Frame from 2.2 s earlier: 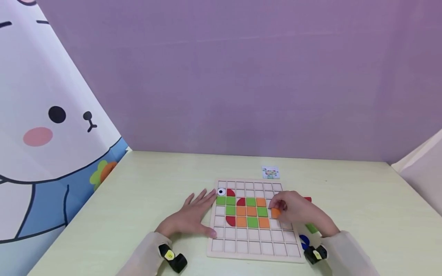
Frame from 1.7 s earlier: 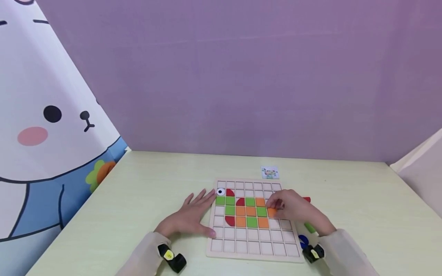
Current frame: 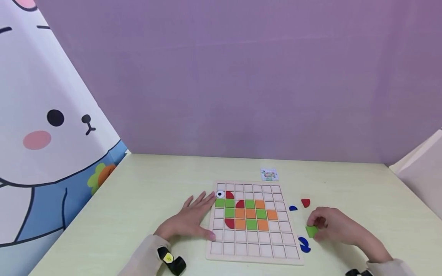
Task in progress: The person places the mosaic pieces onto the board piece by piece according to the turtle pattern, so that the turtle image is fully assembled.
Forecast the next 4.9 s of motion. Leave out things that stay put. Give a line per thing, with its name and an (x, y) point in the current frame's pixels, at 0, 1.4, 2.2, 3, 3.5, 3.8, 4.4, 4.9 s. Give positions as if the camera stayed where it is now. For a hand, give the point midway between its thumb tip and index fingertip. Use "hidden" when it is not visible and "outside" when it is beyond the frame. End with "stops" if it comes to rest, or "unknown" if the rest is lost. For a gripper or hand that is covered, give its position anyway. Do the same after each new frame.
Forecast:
green square tile: (311, 231) (278, 221) (275, 226) stops
right hand: (311, 234) (276, 220) (271, 224) (287, 213) (299, 207) (302, 204) (302, 207) (301, 211)

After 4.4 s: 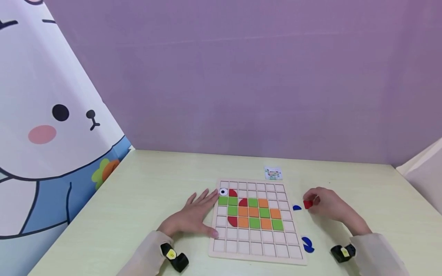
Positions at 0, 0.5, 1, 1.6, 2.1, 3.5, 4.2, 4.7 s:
red quarter-circle tile: (308, 204) (306, 208) (303, 204) (292, 197) (287, 197) (274, 202) stops
right hand: (305, 206) (304, 211) (301, 207) (287, 196) (282, 199) (272, 203) stops

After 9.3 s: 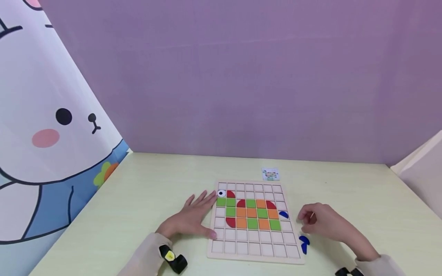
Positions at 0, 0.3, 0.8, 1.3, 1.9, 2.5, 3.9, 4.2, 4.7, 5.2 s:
blue semicircle tile: (304, 239) (304, 239) (303, 238) (302, 239) (299, 233) (285, 230) (276, 233) stops
right hand: (299, 228) (304, 237) (304, 242) (303, 242) (297, 238) (282, 235) (274, 237) (284, 236) (299, 246) (301, 251)

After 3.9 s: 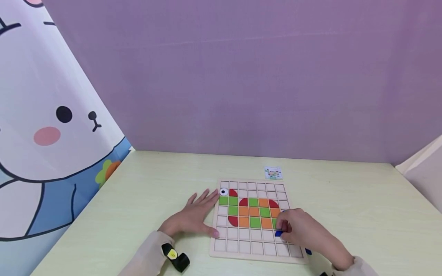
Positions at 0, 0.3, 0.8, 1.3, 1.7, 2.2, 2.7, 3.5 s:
blue semicircle tile: (309, 251) (309, 251) (309, 251) (310, 247) (307, 246) (306, 242) (279, 233) (253, 230)
right hand: (277, 236) (287, 236) (303, 246) (305, 251) (305, 250) (306, 247) (280, 237) (253, 234)

